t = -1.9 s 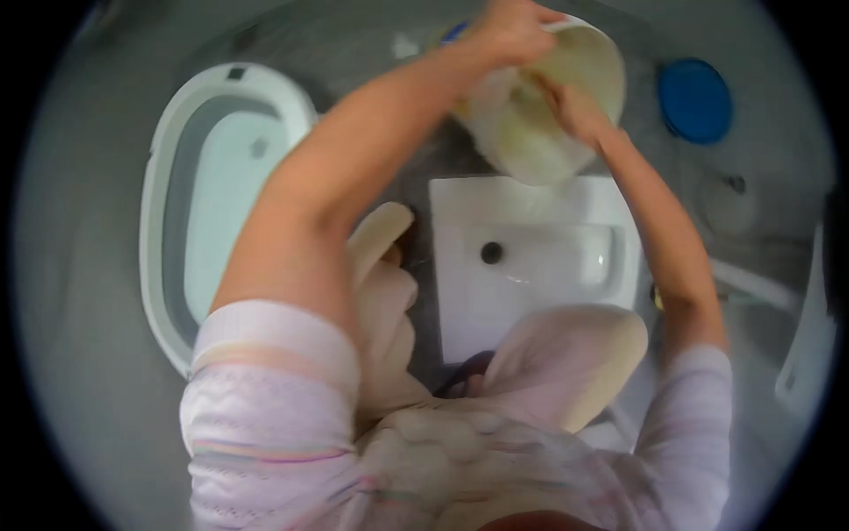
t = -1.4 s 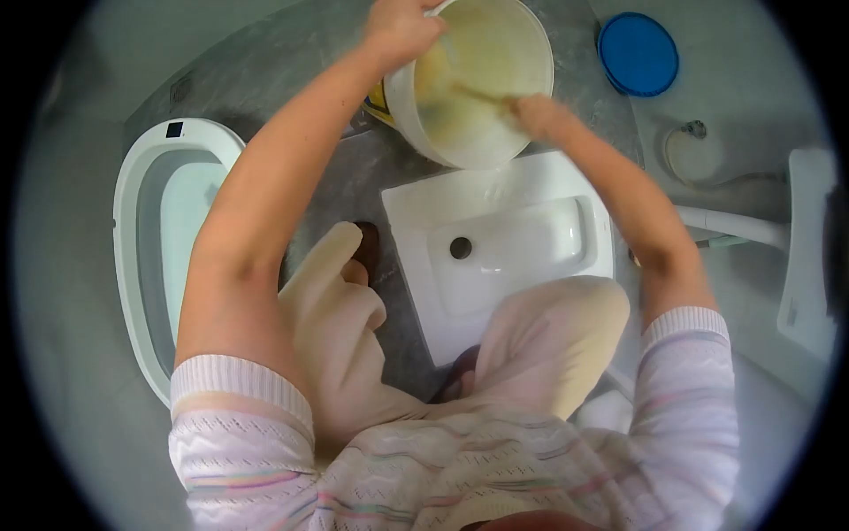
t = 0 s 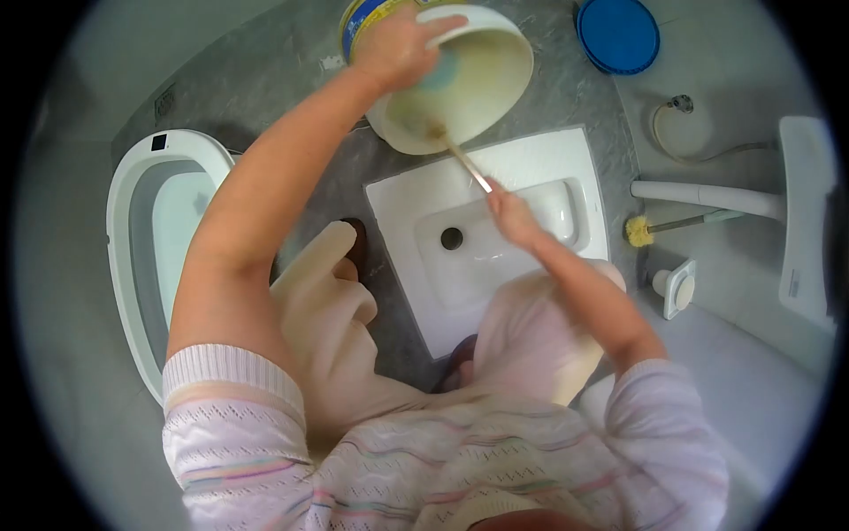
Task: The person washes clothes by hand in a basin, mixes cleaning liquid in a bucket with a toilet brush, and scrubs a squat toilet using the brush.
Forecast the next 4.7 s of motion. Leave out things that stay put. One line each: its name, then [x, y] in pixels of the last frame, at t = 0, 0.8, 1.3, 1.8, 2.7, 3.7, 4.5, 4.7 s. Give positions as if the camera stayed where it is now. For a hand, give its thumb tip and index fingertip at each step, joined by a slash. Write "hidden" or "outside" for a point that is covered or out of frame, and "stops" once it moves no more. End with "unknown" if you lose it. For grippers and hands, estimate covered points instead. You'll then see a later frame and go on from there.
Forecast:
white plastic bucket with yellow and blue label: [443, 73] [453, 55] [473, 69] [476, 44] [486, 69] [470, 75] [432, 40] [451, 44]
gold-handled toilet brush with white bristles: [458, 154] [467, 86] [471, 37] [482, 76] [472, 93] [481, 141] [451, 74] [457, 75]
left hand: [435, 47]/[471, 22] [395, 1]/outside [417, 13]/outside [454, 97]/[418, 105] [466, 35]/[480, 2] [460, 26]/outside outside [403, 7]/outside
right hand: [490, 190]/[487, 179] [512, 103]/[503, 98] [506, 62]/[500, 61] [514, 90]/[511, 90] [489, 111]/[470, 95] [512, 189]/[502, 161] [474, 105]/[458, 84] [479, 110]/[464, 88]

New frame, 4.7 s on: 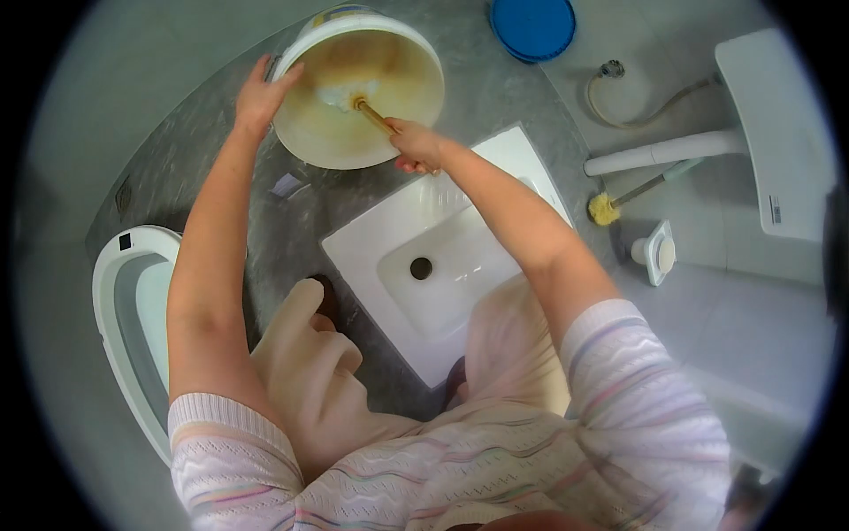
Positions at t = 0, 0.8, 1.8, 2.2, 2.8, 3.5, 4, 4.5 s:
white plastic bucket with yellow and blue label: [357, 88] [364, 98] [367, 105] [367, 105] [319, 103] [357, 121] [349, 106] [322, 111]
gold-handled toilet brush with white bristles: [371, 115] [361, 74] [344, 147] [343, 129] [364, 115] [338, 121] [334, 170] [388, 159]
left hand: [301, 67]/[267, 58] [307, 47]/[316, 20] [307, 59]/[321, 30] [300, 62]/[311, 34] [268, 127]/[257, 149] [304, 70]/[293, 51] [323, 54]/[306, 34] [315, 54]/[303, 35]
right hand: [399, 144]/[383, 125] [387, 95]/[366, 78] [385, 145]/[356, 129] [398, 134]/[371, 124] [395, 108]/[392, 112] [389, 129]/[376, 117] [378, 209]/[367, 186] [432, 196]/[427, 182]

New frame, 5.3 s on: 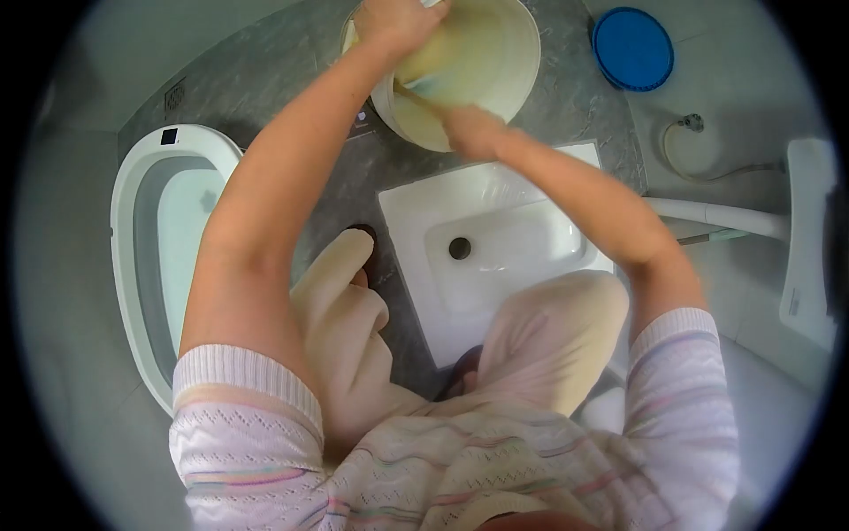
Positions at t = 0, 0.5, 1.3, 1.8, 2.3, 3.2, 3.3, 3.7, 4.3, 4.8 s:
white plastic bucket with yellow and blue label: [451, 66] [451, 58] [440, 39] [436, 44] [452, 59] [461, 57] [469, 66] [463, 64] [472, 79] [464, 61]
gold-handled toilet brush with white bristles: [422, 101] [419, 87] [435, 72] [458, 47] [473, 78] [464, 88] [440, 105] [435, 69] [499, 105] [479, 87]
left hand: [446, 2]/outside outside [437, 5]/outside [406, 5]/outside outside outside [435, 2]/outside [436, 3]/outside [442, 14]/outside [429, 0]/outside
right hand: [453, 128]/[430, 104] [446, 105]/[428, 92] [447, 75]/[435, 66] [491, 66]/[476, 55] [520, 104]/[500, 84] [501, 107]/[478, 94] [471, 120]/[444, 102] [457, 86]/[437, 66] [539, 148]/[525, 125] [515, 115]/[500, 97]

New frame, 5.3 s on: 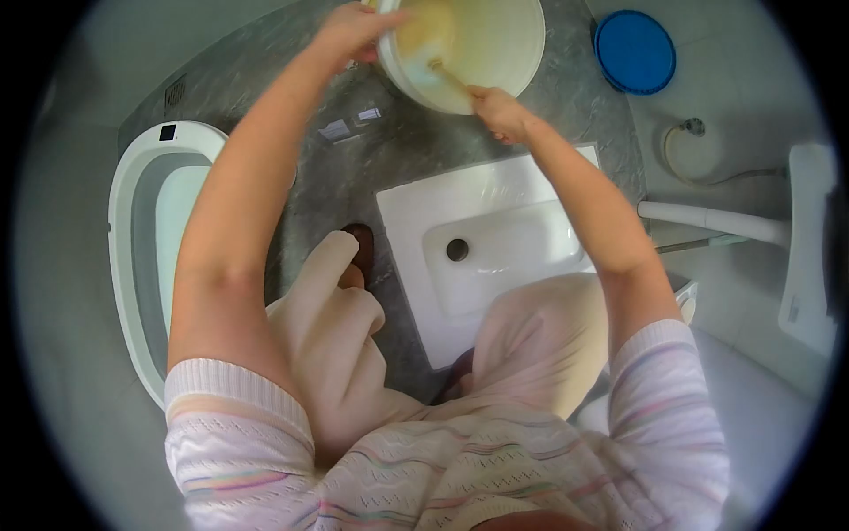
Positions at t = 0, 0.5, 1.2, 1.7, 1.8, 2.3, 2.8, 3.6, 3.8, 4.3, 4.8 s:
white plastic bucket with yellow and blue label: [459, 45] [451, 61] [463, 67] [473, 67] [477, 63] [479, 60] [478, 53] [416, 21] [426, 18] [426, 16] [437, 26]
gold-handled toilet brush with white bristles: [451, 78] [475, 86] [475, 139] [500, 122] [473, 106] [484, 140] [510, 143] [521, 73] [500, 94] [521, 62] [537, 98]
left hand: [421, 19]/[397, 31] [455, 27]/outside [457, 21]/outside [479, 19]/outside [488, 16]/outside [479, 10]/outside outside [367, 7]/[356, 18] [383, 31]/[368, 33] [387, 36]/[368, 36] [378, 40]/[380, 37]
right hand: [483, 107]/[462, 90] [514, 132]/[498, 105] [512, 192]/[501, 159] [544, 179]/[531, 148] [506, 153]/[493, 121] [524, 208]/[514, 172] [548, 212]/[537, 178] [518, 158]/[526, 130] [489, 167]/[502, 139] [512, 125]/[515, 107] [533, 157]/[531, 136]

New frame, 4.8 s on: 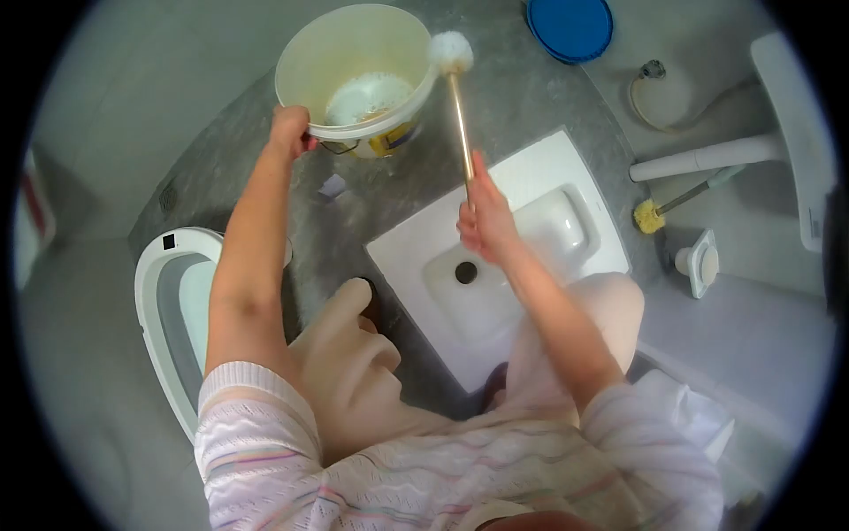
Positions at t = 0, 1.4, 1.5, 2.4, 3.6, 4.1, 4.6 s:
white plastic bucket with yellow and blue label: [356, 80] [347, 91] [344, 92] [338, 98] [344, 106] [337, 105] [341, 116]
gold-handled toilet brush with white bristles: [459, 114] [466, 97] [471, 100] [442, 134] [457, 131] [442, 137] [458, 120]
left hand: [308, 114]/[311, 109] [298, 121]/[301, 125] [287, 107]/[293, 120] [292, 128]/[301, 127] [287, 125]/[293, 127] [288, 132]/[284, 119] [275, 148]/[281, 117]
right hand: [472, 174]/[469, 152] [497, 140]/[483, 124] [507, 142]/[487, 129] [456, 189]/[451, 221] [477, 167]/[463, 194] [459, 190]/[456, 226] [484, 164]/[494, 198]

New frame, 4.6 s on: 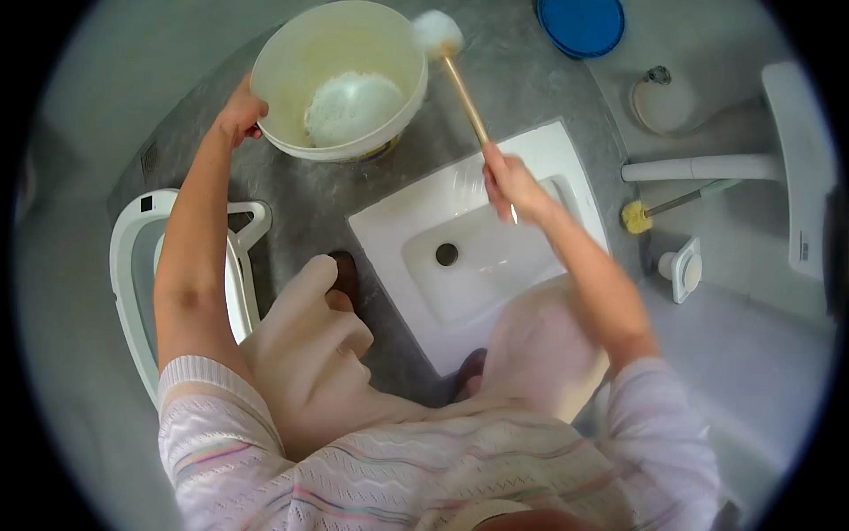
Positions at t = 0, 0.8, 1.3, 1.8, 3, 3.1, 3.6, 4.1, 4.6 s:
white plastic bucket with yellow and blue label: [340, 81] [341, 86] [326, 82] [328, 96] [393, 84] [395, 82] [403, 88] stops
gold-handled toilet brush with white bristles: [464, 96] [467, 37] [466, 79] [454, 114] outside outside outside [529, 25] [430, 96]
left hand: [267, 108]/[277, 77] [281, 124]/[285, 131] [260, 108]/[258, 103] [243, 110]/[243, 90] [331, 33]/[301, 9] [340, 29]/[310, 9] [369, 33]/outside [363, 36]/[361, 4] [366, 34]/[369, 11]
right hand: [486, 143]/[492, 179] [516, 101]/[526, 96] [504, 133]/[500, 139] [489, 163]/[475, 177] outside/[544, 25] outside/[552, 16] outside/[596, 27] [588, 57]/[603, 91] [475, 106]/[480, 108]

